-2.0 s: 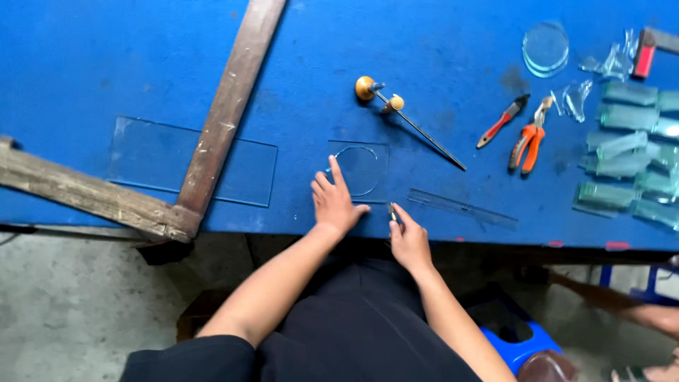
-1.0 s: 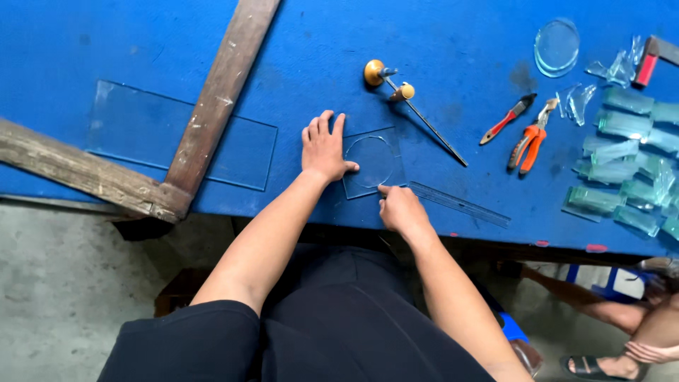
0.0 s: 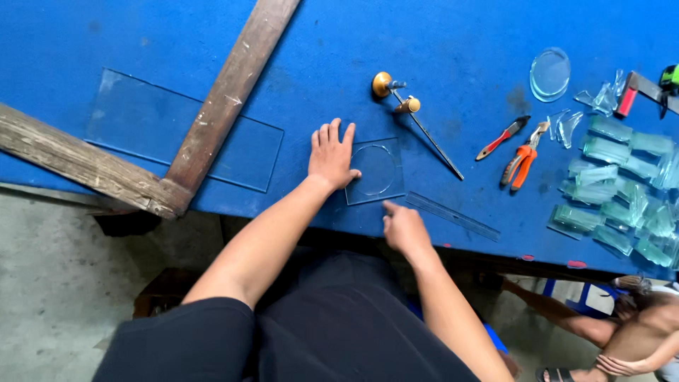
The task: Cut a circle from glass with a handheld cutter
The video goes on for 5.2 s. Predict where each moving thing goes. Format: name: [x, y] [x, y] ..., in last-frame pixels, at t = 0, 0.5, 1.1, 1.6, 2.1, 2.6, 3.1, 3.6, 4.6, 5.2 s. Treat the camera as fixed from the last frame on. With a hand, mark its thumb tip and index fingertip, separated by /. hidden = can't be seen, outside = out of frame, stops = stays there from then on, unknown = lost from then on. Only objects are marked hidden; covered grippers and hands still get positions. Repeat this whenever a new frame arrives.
small glass piece with scored circle: [371, 170] [375, 170] [374, 185] [379, 170] [380, 170] [380, 170] [379, 171] [379, 171] [388, 171] [373, 173]
pen-style glass cutter: [389, 215] [395, 232] [395, 232] [417, 173] [388, 218] [388, 211] [386, 209] [387, 203] [507, 205] [493, 200]
clear plastic ruler: [453, 215] [453, 215] [453, 215] [467, 218] [461, 214] stops
left hand: [359, 176]/[350, 125] [376, 208]/[359, 142] [359, 158]/[360, 143] [343, 198]/[341, 186] [359, 189]/[373, 142] [359, 194]/[364, 122] [358, 193]/[363, 120] [360, 193]/[364, 121] [390, 165]/[375, 136] [409, 179]/[382, 155]
right hand: [388, 218]/[385, 205] [397, 217]/[394, 213] [405, 220]/[400, 218] [420, 161]/[417, 159] [387, 218]/[386, 202] [385, 211]/[384, 208] [385, 210]/[386, 213] [384, 215]/[392, 208] [474, 183]/[477, 175] [490, 196]/[494, 194]

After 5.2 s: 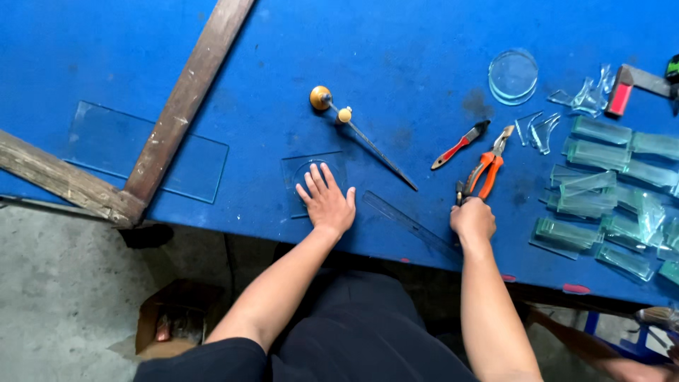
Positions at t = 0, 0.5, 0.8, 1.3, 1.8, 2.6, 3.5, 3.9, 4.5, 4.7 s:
small glass piece with scored circle: [314, 185] [307, 195] [294, 203] [292, 203] [294, 206] [291, 221] [299, 218] stops
pen-style glass cutter: [458, 212] [436, 218] [368, 244] [350, 263] [339, 269] [321, 277] [308, 278] stops
left hand: [353, 190]/[323, 167] [322, 233]/[326, 193] [270, 234]/[310, 217] [283, 162]/[287, 148] [316, 211]/[309, 179] [274, 245]/[278, 233] [280, 231]/[301, 213] stops
right hand: [454, 208]/[461, 206] [427, 223]/[433, 219] [360, 254]/[366, 242] [342, 271]/[349, 259] [334, 277]/[340, 266] [318, 288]/[322, 278] [304, 286]/[307, 277] stops

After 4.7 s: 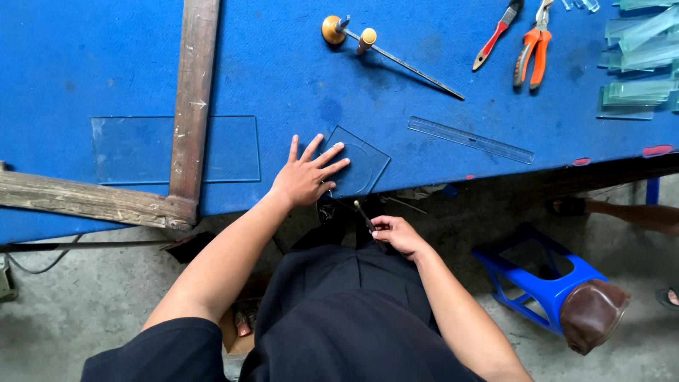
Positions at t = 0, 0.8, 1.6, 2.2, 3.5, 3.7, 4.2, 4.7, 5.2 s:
small glass piece with scored circle: [350, 168] [346, 166] [349, 162] [350, 165] [349, 164] [348, 163] [362, 165] [365, 163] [367, 161]
pen-style glass cutter: [372, 228] [405, 209] [381, 183] [385, 188] [381, 196] [383, 190] [421, 197] [418, 211] [410, 220]
left hand: [334, 186]/[349, 161] [348, 210]/[362, 192] [355, 210]/[346, 179] [356, 196]/[352, 193] [346, 188]/[343, 186] [347, 188]/[343, 187] [351, 191]/[349, 188] [341, 180]/[341, 175] [343, 174]/[342, 170]
right hand: [372, 235]/[369, 223] [403, 222]/[404, 208] [376, 190]/[375, 181] [380, 195]/[377, 185] [376, 194]/[374, 188] [381, 192]/[378, 190] [416, 200]/[417, 195] [414, 215]/[414, 209] [405, 226]/[407, 218]

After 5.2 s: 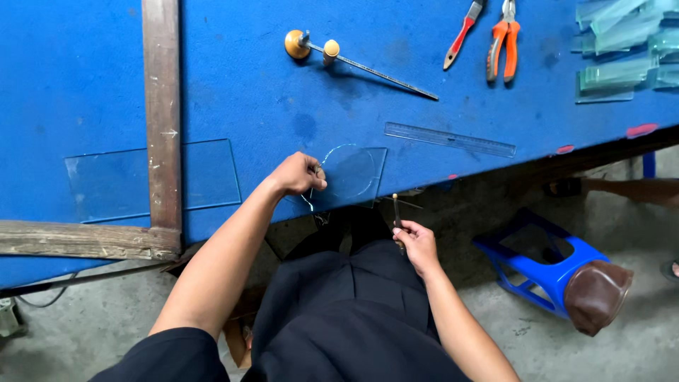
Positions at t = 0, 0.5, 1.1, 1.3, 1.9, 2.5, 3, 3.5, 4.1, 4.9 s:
pen-style glass cutter: [399, 224] [394, 225] [385, 231] [380, 230] [371, 233] [374, 234] [378, 235] [377, 235] [378, 234] [384, 229]
left hand: [325, 186]/[324, 183] [331, 187]/[329, 184] [348, 179]/[350, 141] [353, 186]/[347, 139] [352, 199]/[360, 149] [353, 200]/[358, 149] [352, 199]/[357, 150] [352, 200]/[357, 151] [353, 199]/[357, 151] [359, 227]/[365, 160]
right hand: [395, 230]/[397, 222] [391, 232]/[392, 224] [384, 236]/[383, 230] [380, 237]/[379, 231] [371, 239]/[371, 232] [373, 242]/[372, 232] [378, 242]/[376, 235] [378, 240]/[377, 233] [378, 240]/[378, 233] [383, 234]/[385, 228]

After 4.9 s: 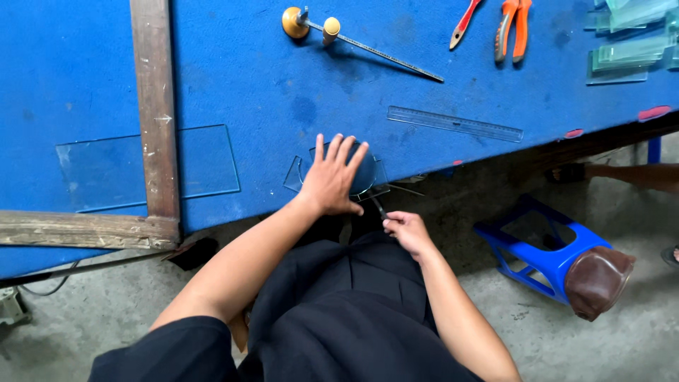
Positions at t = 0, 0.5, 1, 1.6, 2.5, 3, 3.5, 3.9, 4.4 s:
pen-style glass cutter: [385, 216] [393, 218] [391, 217] [414, 221] [379, 220] [380, 223] [381, 221] [376, 224] [379, 215]
left hand: [360, 215]/[366, 145] [342, 211]/[365, 150] [340, 210]/[365, 151] [341, 197]/[354, 131] [377, 166]/[330, 125] [340, 173]/[330, 137] [342, 174]/[335, 137] [343, 174]/[334, 136] [332, 199]/[349, 162]
right hand: [383, 222]/[385, 216] [392, 222]/[391, 216] [390, 224]/[387, 217] [413, 226]/[409, 220] [378, 228]/[379, 222] [380, 230]/[380, 221] [382, 228]/[381, 222] [379, 235]/[379, 225] [377, 223]/[379, 212]

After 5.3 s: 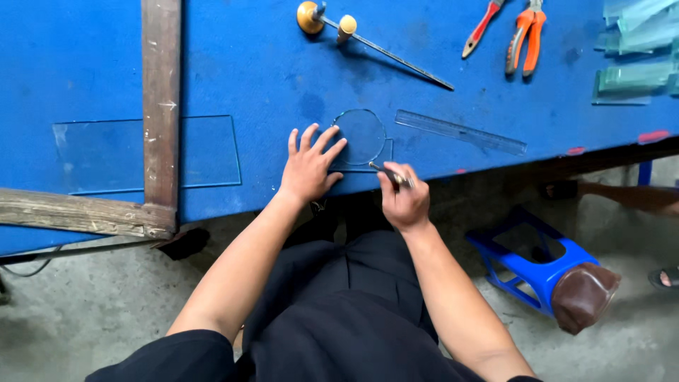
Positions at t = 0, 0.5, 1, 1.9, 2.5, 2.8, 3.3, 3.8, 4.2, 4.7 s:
pen-style glass cutter: [392, 175] [382, 177] [398, 171] [413, 151] [408, 166] [399, 178] [357, 179] [342, 161] [348, 160] [363, 176]
left hand: [338, 179]/[344, 141] [338, 178]/[344, 140] [339, 178]/[344, 141] [339, 178]/[344, 141] [339, 178]/[344, 141] [338, 177]/[344, 141] [312, 142]/[344, 105] [312, 134]/[343, 106] [318, 133]/[341, 106] [312, 137]/[340, 105]
right hand: [379, 173]/[383, 163] [371, 177]/[376, 170] [386, 170]/[391, 164] [402, 149]/[405, 144] [398, 162]/[400, 155] [389, 175]/[391, 167] [344, 176]/[348, 167] [330, 160]/[334, 151] [334, 157]/[335, 147] [354, 174]/[354, 164]

